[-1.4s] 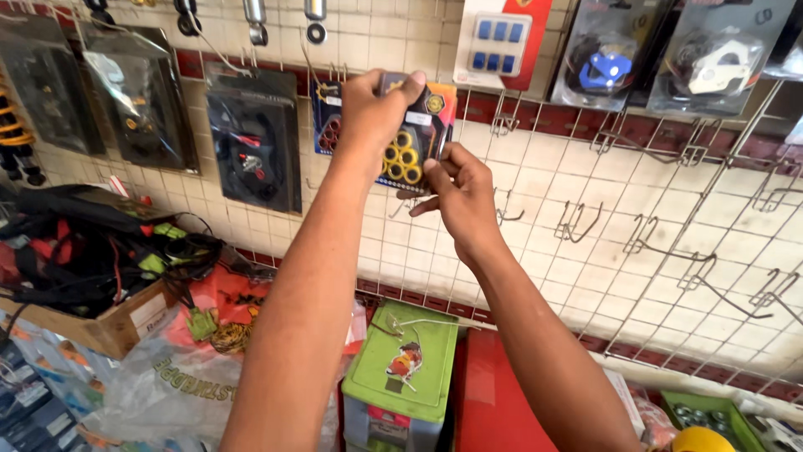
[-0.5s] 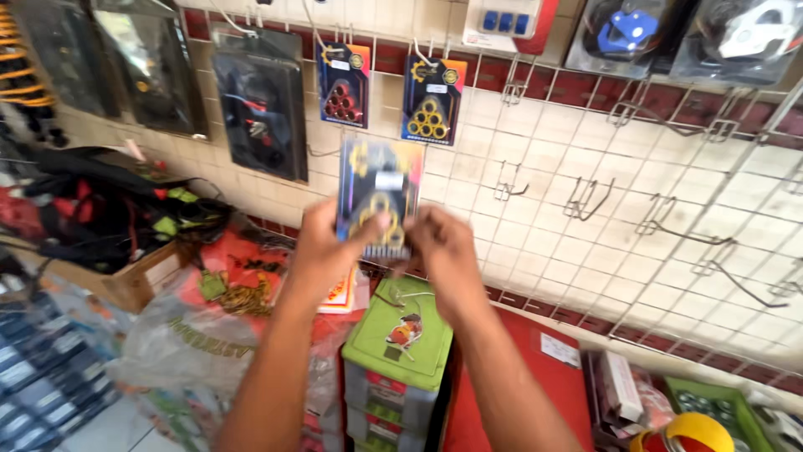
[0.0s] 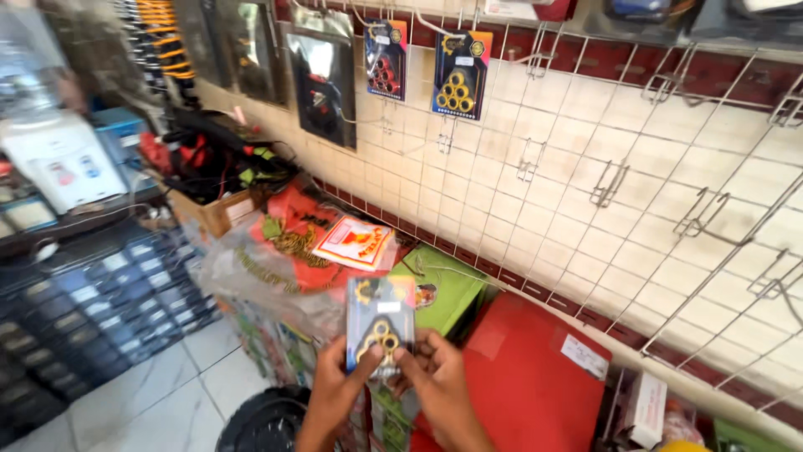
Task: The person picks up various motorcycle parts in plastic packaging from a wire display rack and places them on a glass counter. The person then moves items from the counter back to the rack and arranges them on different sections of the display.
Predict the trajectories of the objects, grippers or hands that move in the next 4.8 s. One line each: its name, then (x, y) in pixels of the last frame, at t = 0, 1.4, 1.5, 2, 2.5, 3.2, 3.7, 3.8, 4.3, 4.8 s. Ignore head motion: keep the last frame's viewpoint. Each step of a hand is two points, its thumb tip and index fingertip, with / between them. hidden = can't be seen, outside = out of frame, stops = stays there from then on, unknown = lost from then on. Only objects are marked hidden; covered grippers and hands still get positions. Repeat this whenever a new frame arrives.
left hand: (378, 350)/(380, 344) outside unknown
right hand: (398, 351)/(398, 344) outside unknown

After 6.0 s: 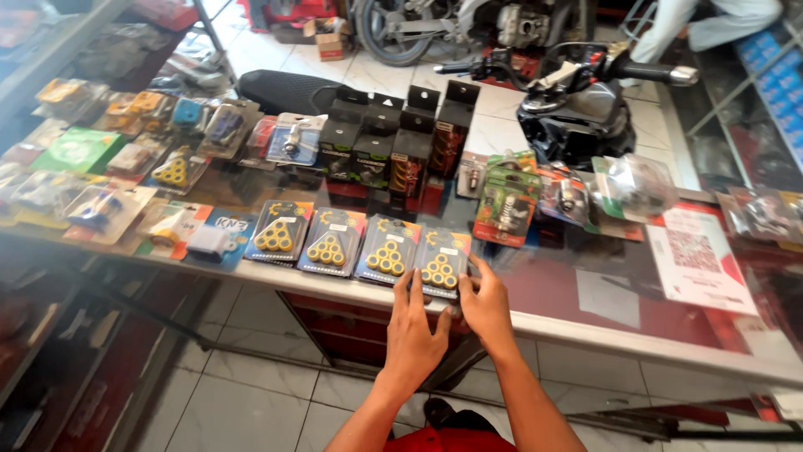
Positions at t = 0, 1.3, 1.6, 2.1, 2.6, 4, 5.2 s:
blister pack of yellow roller weights: (443, 262) (522, 315) hidden hidden hidden hidden hidden
left hand: (449, 312)/(417, 272) (730, 440)/(745, 408) outside outside outside outside unknown
right hand: (462, 275)/(468, 255) (768, 439)/(773, 422) outside outside outside outside unknown

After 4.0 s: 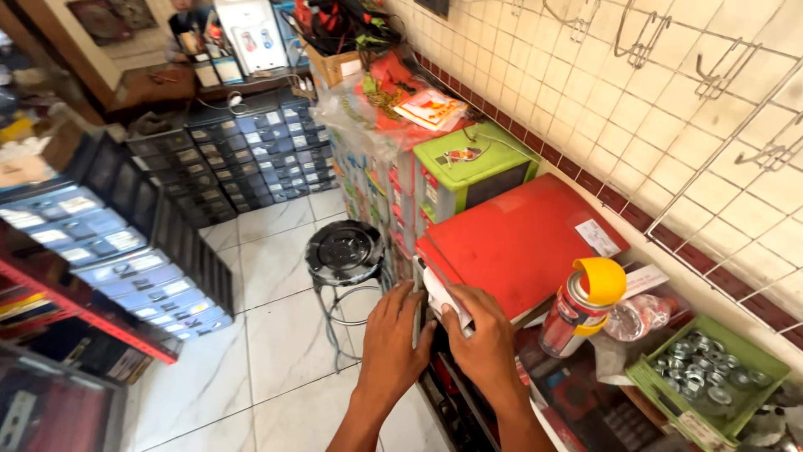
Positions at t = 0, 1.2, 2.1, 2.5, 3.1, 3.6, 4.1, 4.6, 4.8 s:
blister pack of yellow roller weights: hidden outside outside outside outside outside outside (398, 89) (363, 127)
left hand: (430, 327)/(420, 292) (509, 21)/outside (533, 2)/(541, 3) outside outside outside outside (397, 100)/(404, 104) (364, 138)/(367, 144)
right hand: (447, 306)/(453, 286) (534, 10)/outside outside outside outside outside outside (407, 108)/(414, 99) (375, 145)/(378, 139)

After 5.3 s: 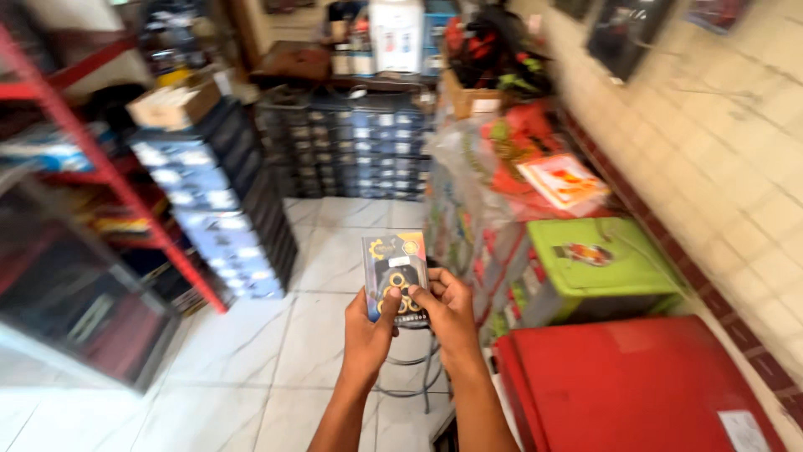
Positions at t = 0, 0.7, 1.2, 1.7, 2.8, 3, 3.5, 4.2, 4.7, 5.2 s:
blister pack of yellow roller weights: (397, 277) outside outside hidden hidden hidden hidden hidden hidden hidden
left hand: (398, 289)/(399, 295) outside unknown
right hand: (412, 285)/(412, 275) outside outside unknown

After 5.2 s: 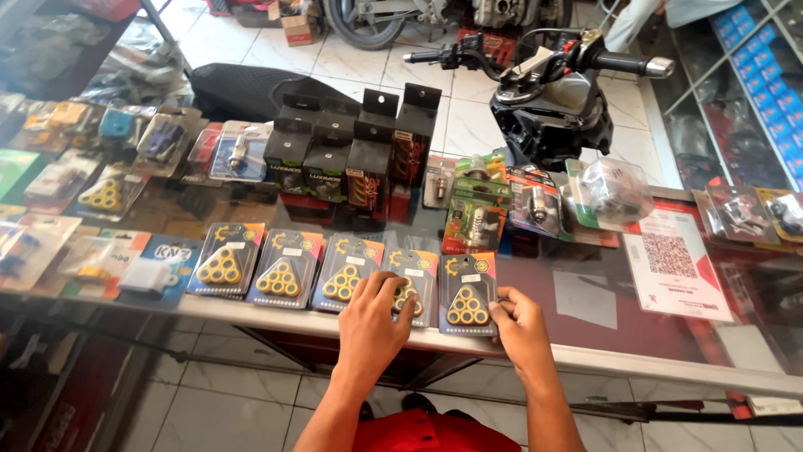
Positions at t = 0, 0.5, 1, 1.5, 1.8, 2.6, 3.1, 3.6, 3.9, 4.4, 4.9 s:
blister pack of yellow roller weights: (468, 294) (460, 297) (473, 308) (412, 282) (411, 282) (411, 281) (409, 284) (409, 284) hidden hidden hidden
left hand: (413, 298)/(404, 283) (412, 296)/(402, 282) (407, 298)/(401, 282) (396, 291)/(382, 267) (362, 289)/(367, 274) (365, 295)/(356, 273) (455, 318)/(457, 297) outside outside outside outside
right hand: (491, 304)/(484, 299) (485, 306)/(491, 289) (496, 319)/(503, 285) (432, 296)/(438, 285) (432, 300)/(433, 279) (431, 299)/(432, 280) (499, 325)/(508, 303) outside outside outside outside

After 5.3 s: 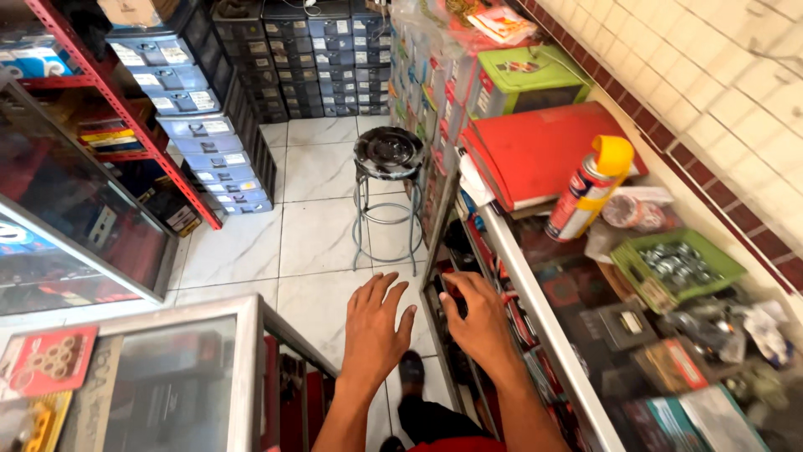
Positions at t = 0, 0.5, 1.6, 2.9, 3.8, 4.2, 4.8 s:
left hand: (411, 309)/(403, 284) (406, 205)/(403, 181) outside outside outside outside outside
right hand: (444, 294)/(446, 275) (428, 194)/(430, 177) outside outside outside outside outside

